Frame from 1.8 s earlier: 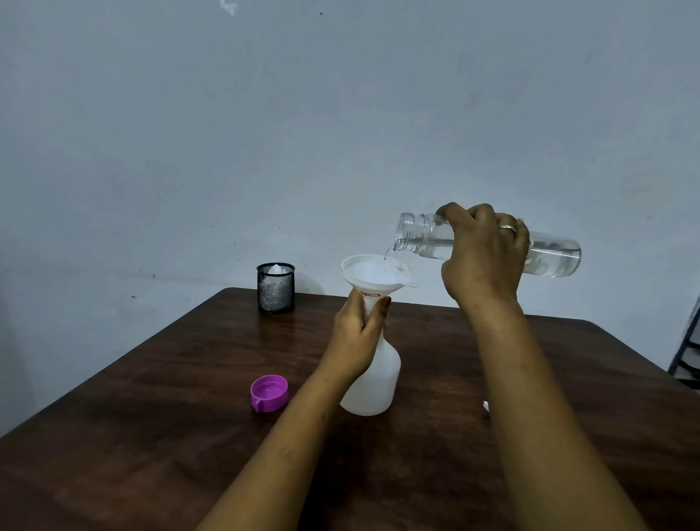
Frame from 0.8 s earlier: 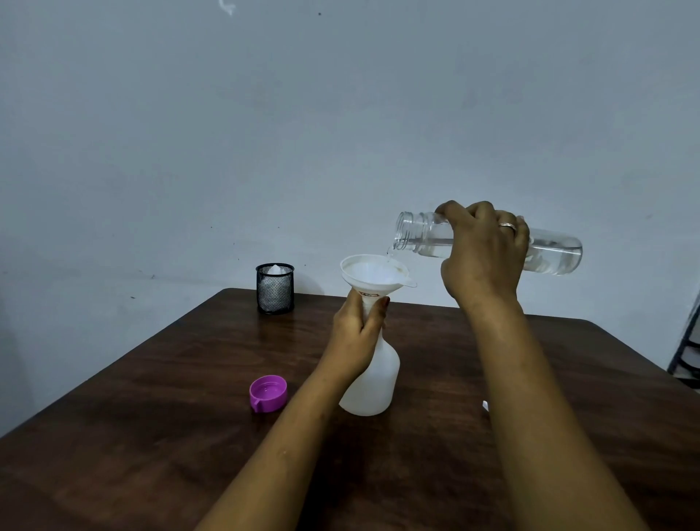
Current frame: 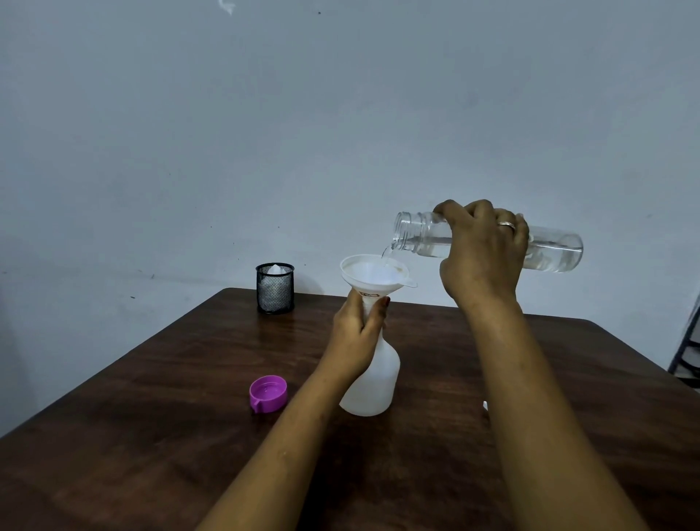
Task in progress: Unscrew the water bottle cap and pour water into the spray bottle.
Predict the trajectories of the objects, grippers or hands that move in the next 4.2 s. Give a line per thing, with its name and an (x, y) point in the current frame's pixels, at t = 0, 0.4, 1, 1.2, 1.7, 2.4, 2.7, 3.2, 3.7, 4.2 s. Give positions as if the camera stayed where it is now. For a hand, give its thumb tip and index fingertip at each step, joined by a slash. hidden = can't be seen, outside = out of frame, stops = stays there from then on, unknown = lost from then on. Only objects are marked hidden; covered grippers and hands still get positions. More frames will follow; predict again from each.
clear plastic water bottle: (489, 242) (486, 242) (485, 243) (484, 242) (476, 244) (474, 241) (476, 240) stops
right hand: (471, 253)/(441, 207) (469, 253)/(440, 208) (467, 253)/(437, 205) (465, 251)/(435, 205) (459, 251)/(428, 210) stops

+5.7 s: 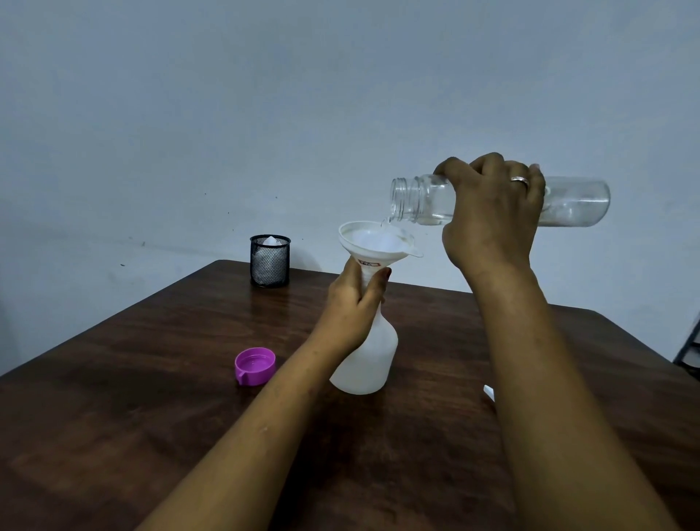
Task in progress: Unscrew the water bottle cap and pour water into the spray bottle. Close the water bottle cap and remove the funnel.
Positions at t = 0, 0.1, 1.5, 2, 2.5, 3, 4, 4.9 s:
clear plastic water bottle: (500, 201) (501, 201) (502, 193) (488, 179) (474, 171) (479, 156) (498, 156) (502, 304)
purple bottle cap: (255, 366) (255, 366) (255, 366) (255, 366) (255, 366) (255, 366) (255, 366) (347, 363)
left hand: (385, 265)/(384, 267) (385, 266)/(385, 266) (385, 265)/(384, 269) (385, 265)/(385, 271) (385, 266)/(385, 272) (387, 266)/(386, 264) (398, 287)/(380, 261) (350, 389)/(375, 354)
right hand: (478, 213)/(442, 169) (479, 213)/(443, 169) (480, 205)/(441, 169) (472, 208)/(421, 169) (465, 210)/(409, 172) (467, 190)/(409, 164) (469, 188)/(421, 165) (464, 283)/(538, 243)

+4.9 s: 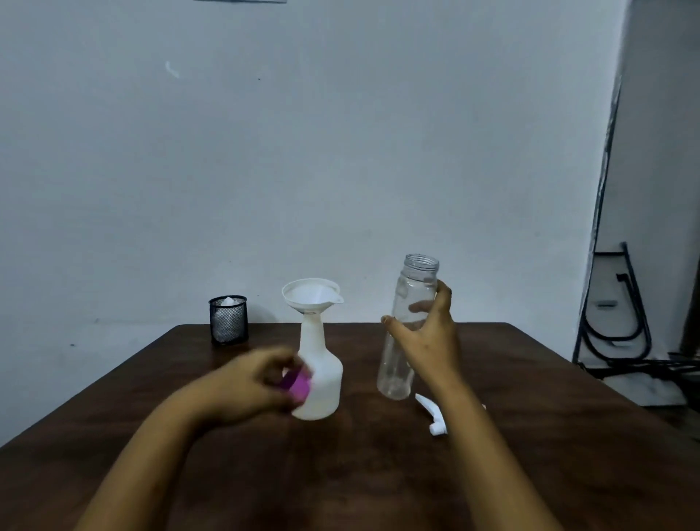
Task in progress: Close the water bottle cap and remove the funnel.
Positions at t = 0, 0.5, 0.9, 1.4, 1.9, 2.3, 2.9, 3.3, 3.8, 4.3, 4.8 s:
clear plastic water bottle: (407, 326) (391, 356) (391, 358) (392, 363) (394, 359) (396, 357) (401, 356) stops
purple bottle cap: (295, 384) (389, 275) (394, 282) (393, 291) (396, 290) (398, 291) (402, 292) stops
left hand: (301, 405)/(316, 376) (394, 275)/(383, 250) (414, 283)/(396, 265) (405, 291)/(385, 275) (403, 284)/(381, 273) (371, 277)/(384, 286) (372, 280)/(374, 280) (378, 281)/(384, 280) (412, 280)/(404, 286) (417, 305)/(392, 261) (324, 351)/(283, 328)
right hand: (379, 315)/(423, 280) (362, 348)/(396, 304) (360, 347)/(395, 302) (366, 349)/(399, 302) (368, 345)/(404, 301) (369, 346)/(407, 302) (376, 345)/(413, 300) (381, 347)/(416, 301) (381, 345)/(417, 304) (390, 345)/(413, 319) (386, 353)/(420, 322)

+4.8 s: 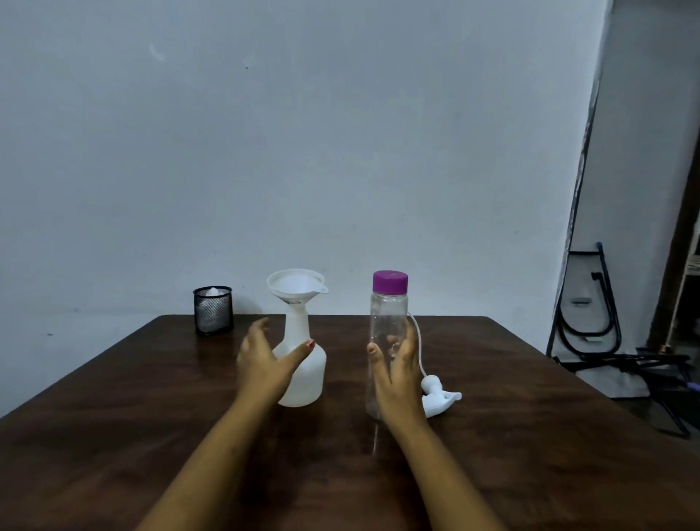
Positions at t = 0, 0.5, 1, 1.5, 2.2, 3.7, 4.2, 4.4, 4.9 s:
clear plastic water bottle: (387, 347) (376, 309) (369, 291) (360, 286) (350, 278) stops
purple bottle cap: (389, 282) (380, 252) (376, 253) (367, 251) stops
white plastic funnel: (296, 288) (296, 288) (296, 288) (296, 288) (296, 288) (298, 273) (306, 259) (307, 250) (315, 260)
left hand: (308, 341)/(268, 318) (306, 330)/(296, 322) (296, 318)/(288, 305) (300, 317)/(286, 308) (300, 312)/(287, 314) (311, 327)/(299, 313) (300, 299)/(289, 282) (292, 271)/(288, 260) (310, 250)/(302, 252)
right hand: (368, 342)/(402, 314) (361, 314)/(386, 291) (361, 299)/(379, 283) (355, 295)/(371, 280) (314, 299)/(334, 254) (288, 285)/(304, 277) (294, 263)/(312, 263) (308, 244)/(307, 257) (310, 271)/(327, 240)

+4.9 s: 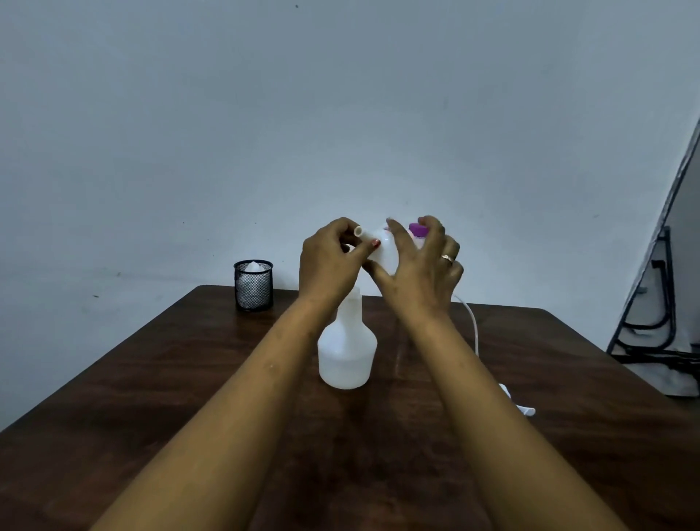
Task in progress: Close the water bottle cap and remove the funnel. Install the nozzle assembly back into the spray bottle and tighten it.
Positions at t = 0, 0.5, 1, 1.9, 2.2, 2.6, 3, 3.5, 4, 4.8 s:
white plastic funnel: (378, 247) (389, 270) (370, 292) (362, 303) stops
white spray nozzle with tube: (514, 402) (514, 402) (514, 402) (514, 402) (514, 402) (466, 402) (428, 389) (444, 315) (499, 237) (423, 230)
left hand: (374, 236)/(365, 238) (371, 325)/(346, 291) (361, 324)/(353, 312) (362, 324)/(353, 310) (361, 332)/(340, 305) (350, 334)/(329, 307) (362, 332)/(340, 306) (332, 326)/(318, 294) (327, 327)/(311, 287) (326, 325)/(309, 288)
right hand: (370, 259)/(391, 223) (395, 261)/(403, 249) (374, 281)/(371, 274) (390, 319)/(382, 306) (435, 380)/(438, 356) (446, 405)/(439, 364) (401, 389)/(413, 351) (425, 318)/(423, 279) (472, 283)/(443, 217) (419, 276)/(384, 253)

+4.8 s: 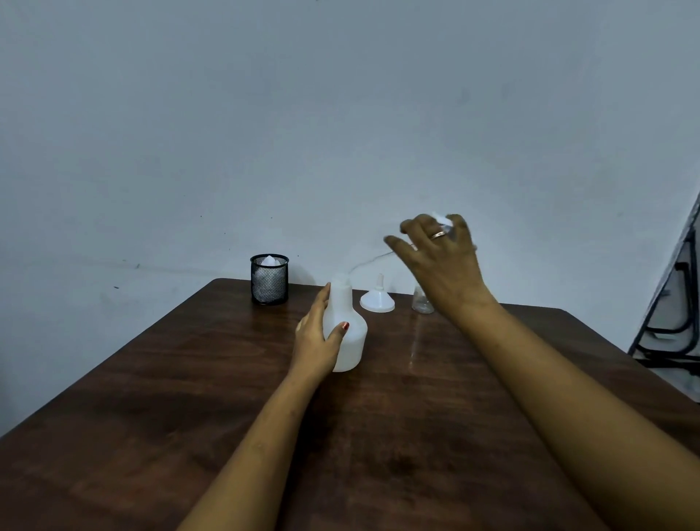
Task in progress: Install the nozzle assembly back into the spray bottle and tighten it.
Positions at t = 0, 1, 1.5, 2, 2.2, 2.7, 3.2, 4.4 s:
white spray nozzle with tube: (444, 226) (360, 251) (343, 253) (347, 250) (344, 253) (348, 257) stops
left hand: (344, 320)/(327, 282) (345, 318)/(329, 288) (349, 281)/(342, 270) (345, 278)/(342, 266) (346, 281)/(344, 268) (346, 283)/(342, 270) (342, 294)/(339, 275) (344, 294)/(336, 271)
right hand: (439, 272)/(404, 249) (362, 279)/(315, 287) (371, 261)/(296, 258) (380, 273)/(370, 233) (362, 290)/(366, 267) (334, 277)/(346, 254) (327, 273)/(353, 257) (336, 287)/(338, 268)

